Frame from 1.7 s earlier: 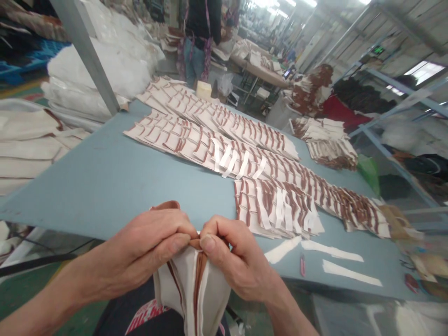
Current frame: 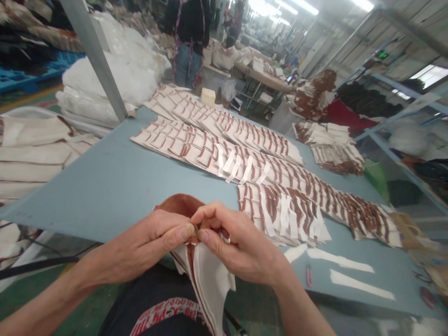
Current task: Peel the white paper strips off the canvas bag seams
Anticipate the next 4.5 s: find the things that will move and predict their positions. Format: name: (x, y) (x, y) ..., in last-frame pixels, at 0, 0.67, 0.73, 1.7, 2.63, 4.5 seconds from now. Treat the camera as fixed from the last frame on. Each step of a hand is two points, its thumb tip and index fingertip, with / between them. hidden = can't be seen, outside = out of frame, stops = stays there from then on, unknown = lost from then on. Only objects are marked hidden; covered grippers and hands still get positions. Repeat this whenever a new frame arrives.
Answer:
cream canvas bag with brown trim: (202, 266) (191, 273) (191, 276) (193, 261) (199, 287) hidden
left hand: (192, 228)/(174, 255) (211, 206)/(206, 242) (212, 200)/(208, 242) (167, 241)/(159, 261) (199, 256)/(191, 266) unknown
right hand: (201, 233)/(192, 230) (207, 217)/(214, 215) (210, 215)/(216, 213) (213, 246)/(218, 238) (199, 258)/(207, 264) (259, 208)/(260, 213)

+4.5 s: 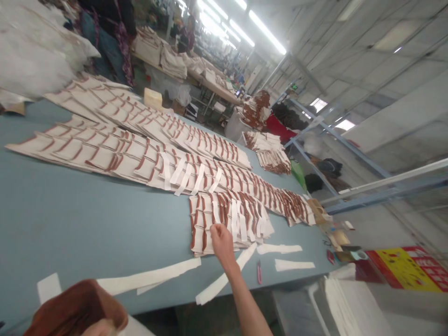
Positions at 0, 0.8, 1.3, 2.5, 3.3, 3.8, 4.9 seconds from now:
white paper strip: (216, 210) (214, 200) (168, 263) outside outside outside outside
right hand: (205, 225)/(207, 230) (208, 206)/(213, 204) (165, 251)/(177, 254) outside outside outside outside

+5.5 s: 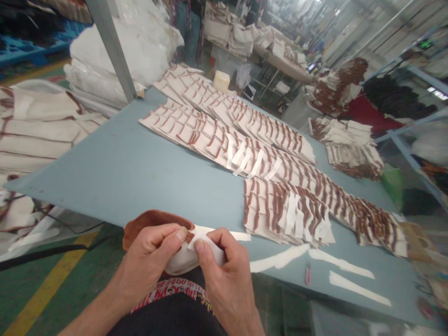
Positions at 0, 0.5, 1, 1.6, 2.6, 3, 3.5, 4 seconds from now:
cream canvas bag with brown trim: (178, 247) (181, 248) (178, 250) (172, 248) (176, 263) (180, 264) (178, 271) (180, 272)
white paper strip: (203, 246) (202, 246) (201, 248) (200, 251) (194, 291) (188, 309) (185, 315) (189, 322)
left hand: (187, 231)/(184, 257) (192, 230)/(184, 255) (187, 232)/(186, 257) (184, 246)/(191, 255) (184, 259)/(182, 280) (170, 255)/(174, 272) (168, 270)/(192, 271) (170, 275)/(187, 274)
right hand: (199, 239)/(201, 259) (203, 237)/(203, 252) (203, 237)/(202, 255) (192, 241)/(198, 257) (201, 238)/(205, 251) (172, 274)/(198, 266) (178, 279)/(198, 276) (203, 280)/(196, 290)

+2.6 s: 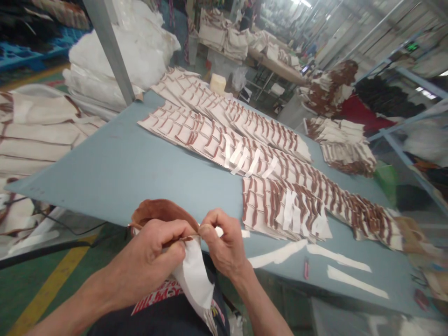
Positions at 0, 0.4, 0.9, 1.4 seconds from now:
cream canvas bag with brown trim: (178, 247) (182, 247) (181, 253) (183, 255)
white paper strip: (195, 273) (191, 285) (188, 288) (192, 298)
left hand: (185, 245)/(184, 264) (173, 240)/(177, 255) (171, 253)/(193, 252) (173, 258)/(189, 257)
right hand: (201, 223)/(205, 238) (175, 254)/(199, 251) (181, 256)/(199, 259) (204, 262)/(198, 270)

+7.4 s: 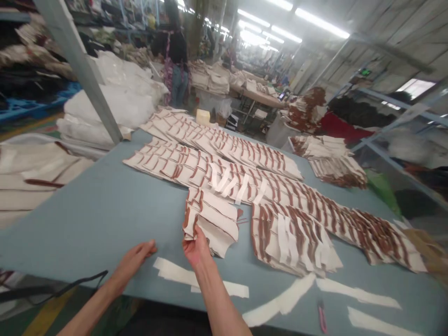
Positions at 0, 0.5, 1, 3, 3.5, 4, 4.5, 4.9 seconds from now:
cream canvas bag with brown trim: hidden (187, 234) (183, 234) outside outside outside outside outside
left hand: (154, 237)/(156, 245) (163, 224)/(167, 228) (165, 226)/(167, 227) unknown

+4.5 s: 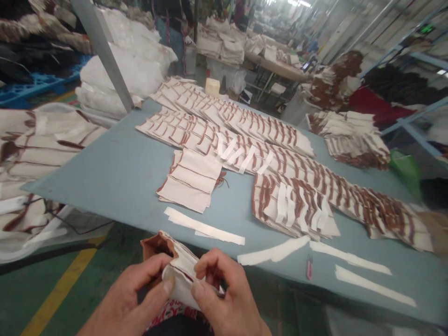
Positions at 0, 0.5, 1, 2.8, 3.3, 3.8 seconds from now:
cream canvas bag with brown trim: (180, 271) (137, 311) (106, 315) hidden hidden (91, 268)
left hand: (173, 277)/(181, 278) (135, 309)/(133, 331) (105, 311)/outside unknown
right hand: (190, 286)/(192, 279) (122, 329)/(152, 317) (111, 311)/(120, 311) unknown

